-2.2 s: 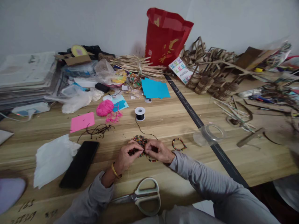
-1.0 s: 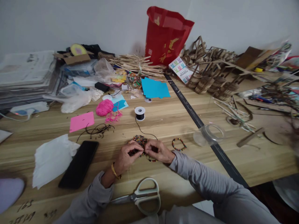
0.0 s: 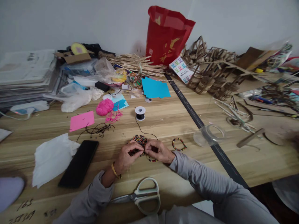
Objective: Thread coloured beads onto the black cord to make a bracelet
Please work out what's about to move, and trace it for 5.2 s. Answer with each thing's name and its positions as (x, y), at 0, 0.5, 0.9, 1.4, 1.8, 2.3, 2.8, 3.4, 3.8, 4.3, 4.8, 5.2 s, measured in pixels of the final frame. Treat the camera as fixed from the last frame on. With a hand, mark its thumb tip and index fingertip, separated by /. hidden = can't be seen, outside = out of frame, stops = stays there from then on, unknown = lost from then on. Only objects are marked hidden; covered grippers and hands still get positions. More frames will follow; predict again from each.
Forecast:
right hand: (145, 152)/(146, 153) (145, 152)/(146, 152) (144, 152)/(146, 153) (144, 153)/(146, 153) (145, 152)/(146, 153) (144, 153)/(146, 153) (144, 154)/(146, 154) (144, 156)/(146, 154) (145, 157)/(145, 154) (145, 159)/(147, 157) (144, 158)/(145, 154) (144, 155)/(145, 155)

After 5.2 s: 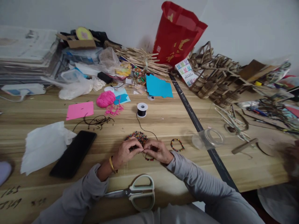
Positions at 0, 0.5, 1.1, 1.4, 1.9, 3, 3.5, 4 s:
left hand: (144, 149)/(142, 151) (141, 147)/(140, 150) (141, 152)/(141, 153) (142, 152)/(142, 153) (140, 145)/(140, 145) (144, 145)/(145, 146) (143, 148)/(144, 149) (143, 149)/(143, 149)

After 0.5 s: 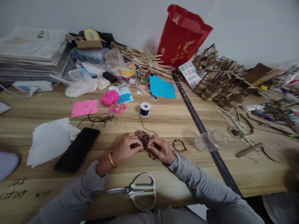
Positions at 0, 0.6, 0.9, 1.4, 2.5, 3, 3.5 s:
left hand: (143, 146)/(142, 148) (143, 151)/(143, 152) (144, 150)/(144, 151) (142, 143)/(143, 144) (147, 143)/(147, 144) (146, 146)/(147, 147) (145, 147)/(145, 147)

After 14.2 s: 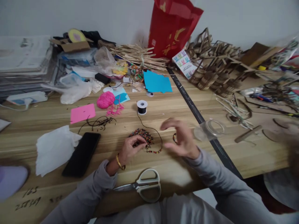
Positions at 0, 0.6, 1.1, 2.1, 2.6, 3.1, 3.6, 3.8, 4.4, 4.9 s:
black cord strung with coloured beads: (160, 136) (157, 132) (156, 131) stops
right hand: (157, 149)/(157, 133) (146, 146)/(147, 145) (147, 143)/(146, 144) (149, 141)/(149, 143) (149, 142)/(149, 143) (149, 142)/(149, 144) (149, 142)/(149, 144) (149, 142)/(149, 144) (148, 143)/(148, 145) (148, 145)/(148, 144)

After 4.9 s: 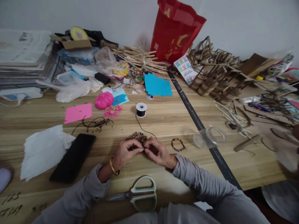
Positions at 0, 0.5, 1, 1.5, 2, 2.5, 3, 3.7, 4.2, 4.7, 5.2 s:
right hand: (146, 151)/(145, 150) (147, 155)/(150, 157) (144, 152)/(145, 151) (145, 150)/(144, 150) (147, 145)/(147, 147) (146, 145)/(146, 147) (146, 146)/(146, 148) stops

